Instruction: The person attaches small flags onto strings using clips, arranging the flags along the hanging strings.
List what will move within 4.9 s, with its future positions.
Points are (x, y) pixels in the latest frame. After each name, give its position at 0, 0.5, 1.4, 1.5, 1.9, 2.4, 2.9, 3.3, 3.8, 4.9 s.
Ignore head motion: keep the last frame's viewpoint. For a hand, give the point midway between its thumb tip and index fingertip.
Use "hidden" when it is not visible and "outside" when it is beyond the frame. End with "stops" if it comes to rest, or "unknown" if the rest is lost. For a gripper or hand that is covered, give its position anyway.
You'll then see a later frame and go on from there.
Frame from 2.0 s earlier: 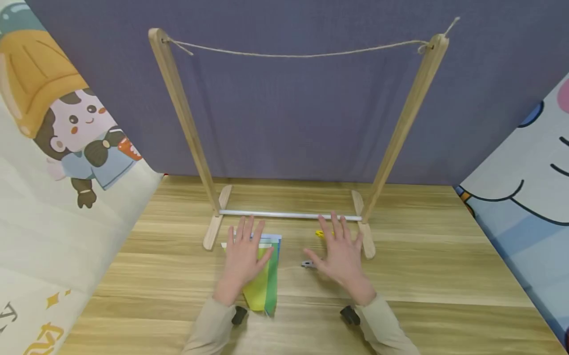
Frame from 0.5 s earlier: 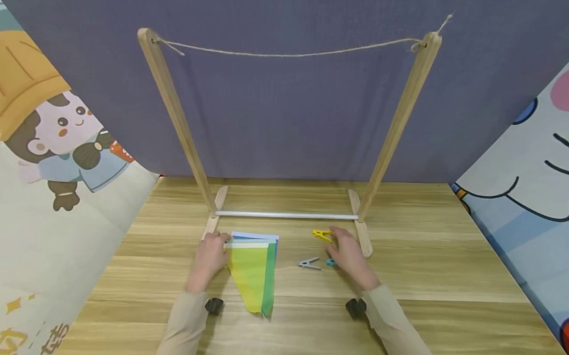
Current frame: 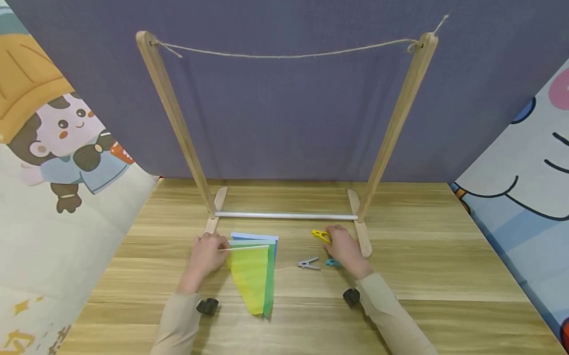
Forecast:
yellow triangular flag: (252, 273) (253, 276) (254, 276) (255, 273) (266, 262) (276, 251) (290, 243) (298, 231) (303, 227) (317, 213)
yellow clothespin: (321, 236) (323, 236) (330, 229) (331, 229) (335, 223) (341, 216) (346, 210) (353, 203) (359, 196) (374, 177)
left hand: (230, 254) (235, 256) (232, 250) (234, 248) (240, 238) (249, 227) (262, 212) (270, 204) (277, 198) (289, 185)
right hand: (328, 240) (331, 240) (338, 235) (340, 234) (345, 229) (350, 222) (357, 215) (363, 208) (371, 201) (386, 182)

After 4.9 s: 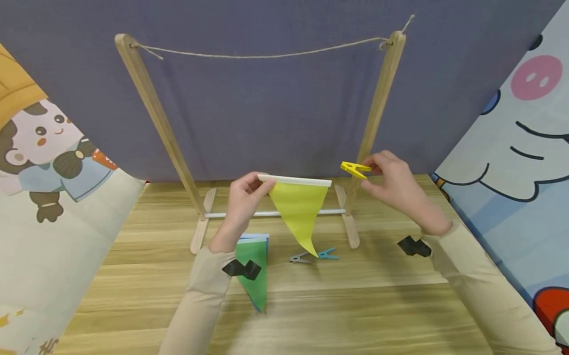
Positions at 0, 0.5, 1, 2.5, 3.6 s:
yellow triangular flag: (300, 205) (306, 199) (313, 188) (326, 158) (341, 108)
yellow clothespin: (355, 170) (359, 163) (363, 152) (375, 120) (384, 85)
left hand: (275, 182) (280, 175) (287, 164) (298, 130) (307, 83)
right hand: (367, 175) (372, 168) (378, 158) (391, 122) (403, 88)

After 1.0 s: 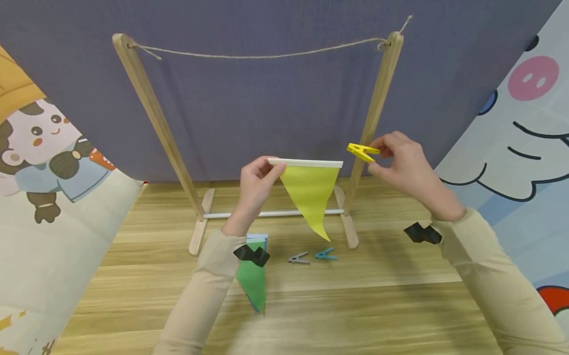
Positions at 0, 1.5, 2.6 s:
yellow triangular flag: (312, 188) (324, 158) (340, 108)
yellow clothespin: (362, 152) (373, 120) (382, 86)
left hand: (286, 164) (296, 130) (305, 83)
right hand: (376, 158) (389, 122) (401, 88)

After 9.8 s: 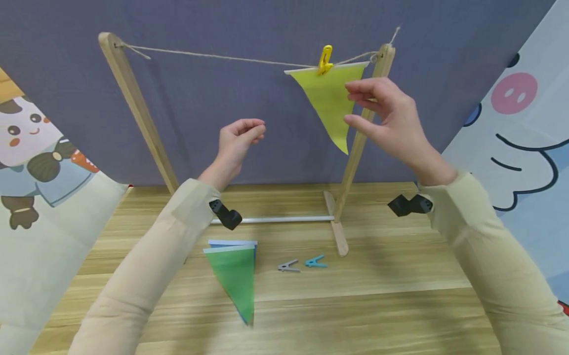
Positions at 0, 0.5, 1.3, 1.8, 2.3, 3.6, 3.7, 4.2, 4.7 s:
left hand: (265, 124) (253, 143) (240, 177) (235, 193) (233, 204) (221, 232) (220, 234) (217, 241) (213, 251)
right hand: (352, 102) (347, 134) (333, 185) (330, 206) (325, 220) (303, 255) (301, 258) (296, 265) (295, 267)

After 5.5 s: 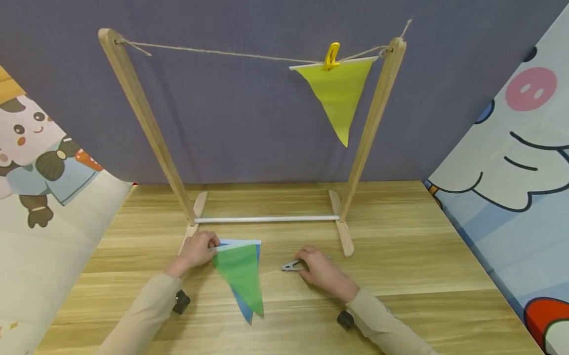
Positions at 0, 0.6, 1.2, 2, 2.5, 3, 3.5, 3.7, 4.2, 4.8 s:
green triangular flag: (242, 271) (243, 268) (248, 256) (255, 237) (258, 228) (261, 215) (266, 203) (267, 200) (270, 185) (271, 165)
gray clothespin: (292, 266) (292, 258) (295, 240) (302, 219) (306, 206) (306, 194) (311, 179) (312, 175) (315, 156) (312, 141)
left hand: (217, 251) (218, 248) (225, 238) (226, 223) (229, 211) (232, 198) (236, 185) (237, 180) (238, 160) (240, 137)
right hand: (300, 267) (299, 262) (303, 244) (312, 222) (317, 209) (319, 195) (324, 180) (325, 177) (329, 158) (326, 141)

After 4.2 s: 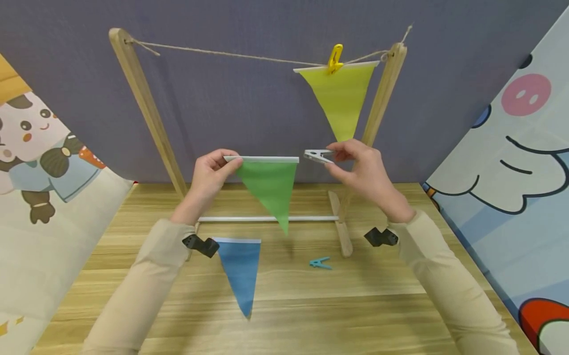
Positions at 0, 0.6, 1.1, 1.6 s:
green triangular flag: (273, 184) (275, 164) (276, 147) (275, 130)
gray clothespin: (317, 156) (315, 141) (313, 120) (313, 98)
left hand: (242, 159) (244, 137) (244, 117) (245, 99)
right hand: (331, 159) (328, 142) (327, 119) (329, 98)

